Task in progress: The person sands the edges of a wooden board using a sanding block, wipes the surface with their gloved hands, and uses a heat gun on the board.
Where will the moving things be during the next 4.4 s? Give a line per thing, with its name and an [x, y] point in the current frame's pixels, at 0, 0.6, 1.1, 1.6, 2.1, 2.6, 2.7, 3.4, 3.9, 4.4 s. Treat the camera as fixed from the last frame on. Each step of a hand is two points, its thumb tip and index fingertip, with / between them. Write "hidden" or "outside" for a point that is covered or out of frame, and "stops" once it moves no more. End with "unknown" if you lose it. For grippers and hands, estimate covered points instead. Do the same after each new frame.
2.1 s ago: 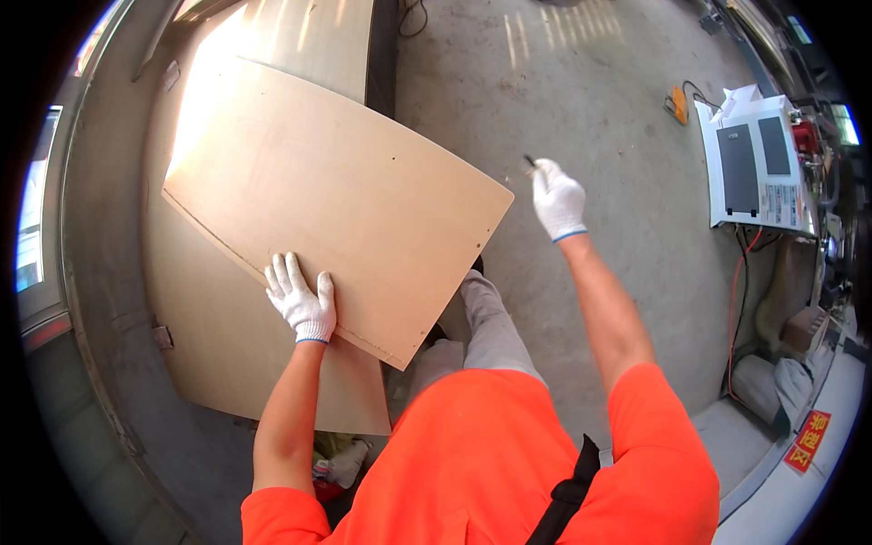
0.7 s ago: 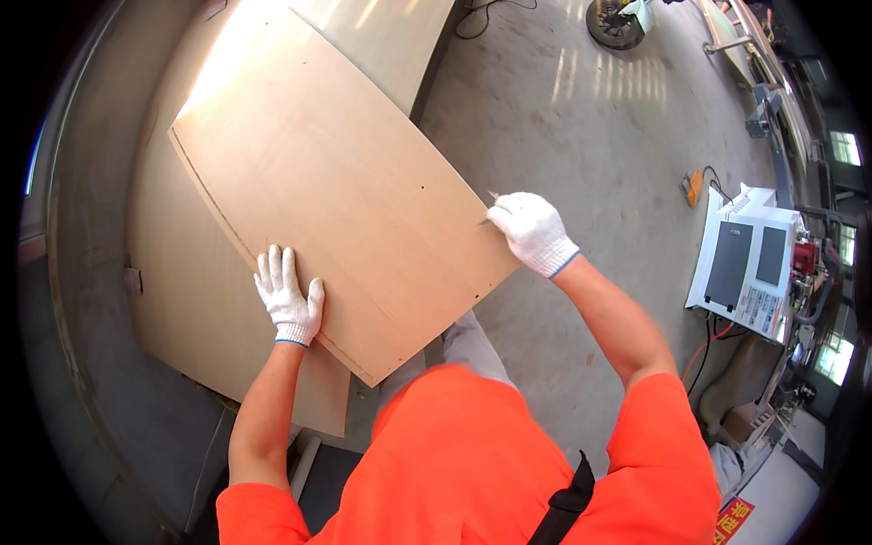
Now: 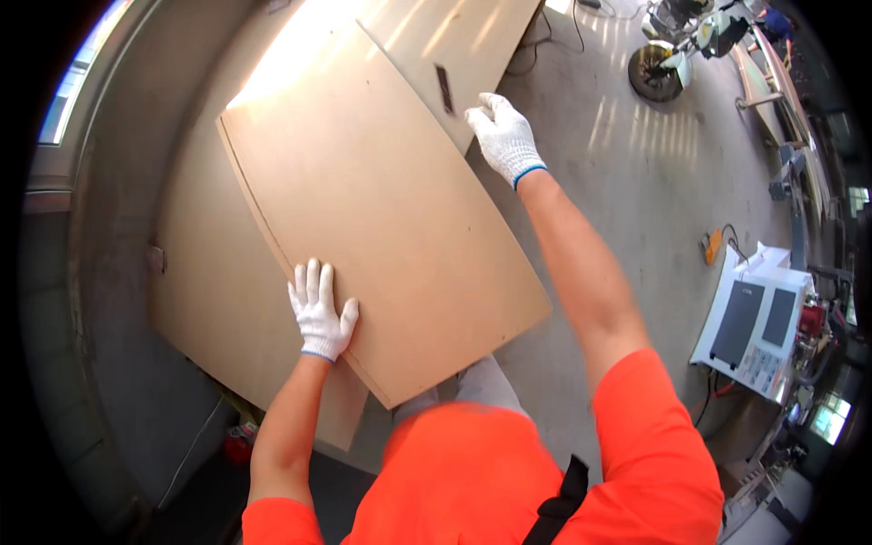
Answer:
light wooden board with drilled holes: [375, 218] [375, 218] [366, 231] [333, 254] [343, 252] [351, 249] [355, 250] [352, 262] [348, 263] [329, 255]
flat metal scraper blade: [444, 89] [407, 60] stops
left hand: [349, 302]/[325, 265] [351, 308]/[327, 270] [410, 345]/[365, 316] [389, 184]/[372, 154] [402, 183]/[385, 156] [402, 178]/[387, 152] [401, 176]/[386, 150] [460, 213]/[443, 167] [260, 218]/[231, 204] [258, 217]/[228, 202]
right hand: [472, 111]/[483, 101] [518, 237]/[509, 260] [550, 226]/[546, 253] [501, 282]/[491, 282] [520, 269]/[495, 265] [499, 333]/[483, 328] [518, 269]/[493, 284] [507, 289]/[505, 299] [352, 213]/[377, 165] [399, 213]/[422, 167]

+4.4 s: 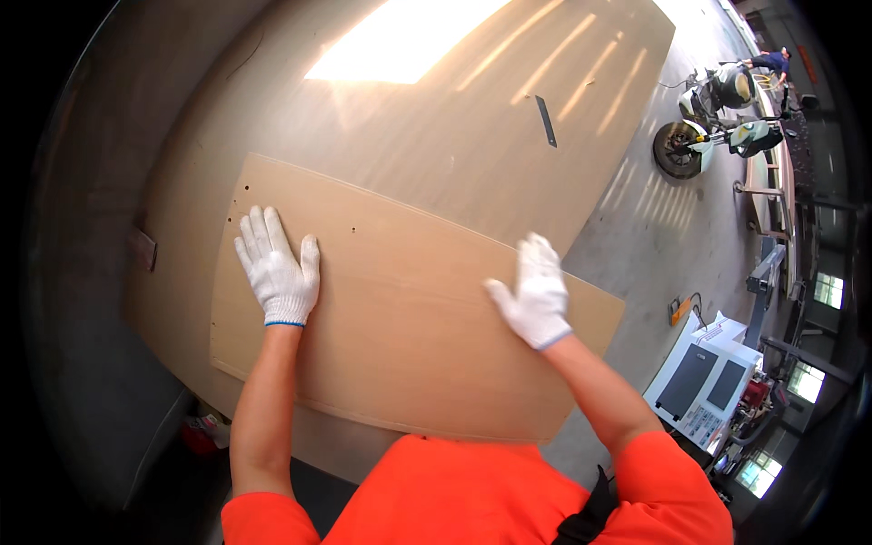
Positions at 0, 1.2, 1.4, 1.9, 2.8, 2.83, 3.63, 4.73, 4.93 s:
light wooden board with drilled holes: [402, 311] [379, 311] [348, 310] [292, 304] [294, 306] [294, 306] [294, 306] [422, 324] [421, 324]
left hand: [307, 237]/[268, 207] [309, 201]/[278, 181] [262, 206]/[238, 199] [265, 208]/[246, 199] [275, 204]/[253, 194] [273, 206]/[251, 196] [272, 208]/[252, 197] [231, 209]/[218, 202] [229, 207]/[216, 202]
right hand: [483, 281]/[518, 241] [501, 282]/[511, 230] [457, 280]/[436, 200] [274, 193]/[267, 122] [289, 120]/[312, 79] [294, 126]/[317, 84] [288, 124]/[315, 83] [532, 294]/[559, 237] [563, 314]/[593, 258]

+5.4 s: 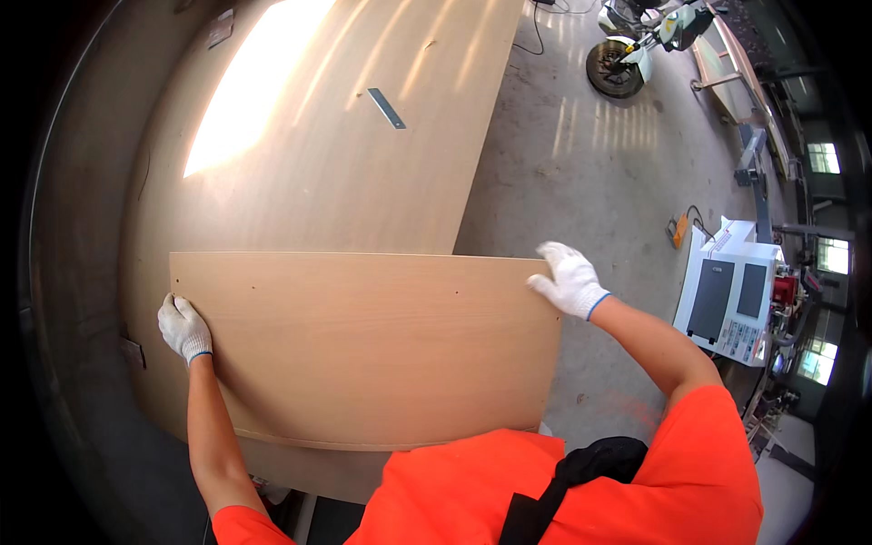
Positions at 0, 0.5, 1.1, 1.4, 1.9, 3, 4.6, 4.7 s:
light wooden board with drilled holes: [357, 352] [399, 347] [386, 346] [381, 347] [376, 345] [431, 371] [399, 464] [399, 464]
left hand: [176, 296]/[168, 296] [249, 193]/[215, 186] [291, 201]/[251, 181] [289, 202]/[250, 182] [291, 201]/[253, 180] [514, 394]/[515, 367] unknown
right hand: [518, 281]/[531, 249] [556, 306]/[550, 314] [523, 306]/[516, 315] [535, 313]/[529, 321] [505, 306]/[507, 310] [550, 303]/[540, 322] [678, 499]/[672, 494] [690, 485]/[685, 479]

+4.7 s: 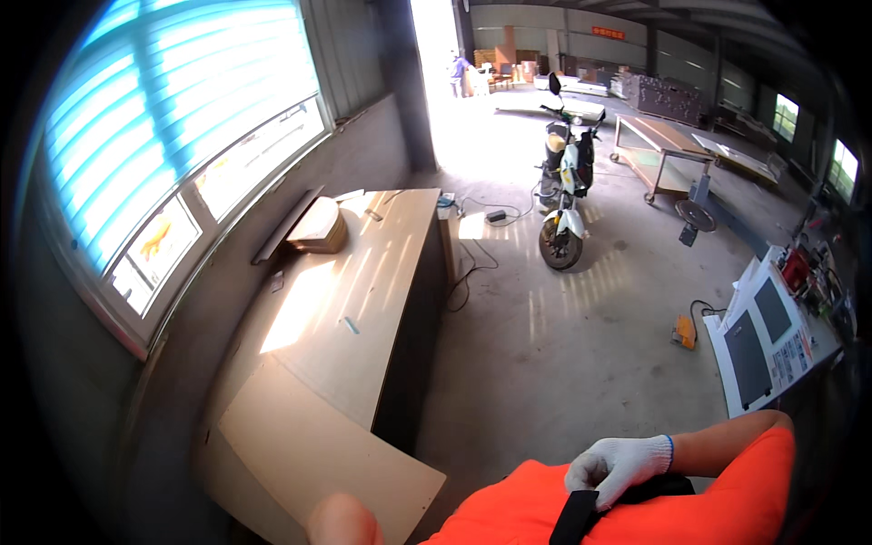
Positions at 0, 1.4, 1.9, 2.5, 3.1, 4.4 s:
light wooden board with drilled holes: [320, 452] [320, 452] [320, 452] [320, 452] [322, 486] [325, 463]
left hand: outside outside [520, 379]/[515, 375] [431, 499]/[443, 494] [440, 540]/[443, 517] outside
right hand: [592, 509]/[578, 502] [497, 454]/[477, 455] [534, 324]/[511, 338] [448, 424]/[446, 426] [362, 456]/[336, 449] [363, 362]/[357, 346]

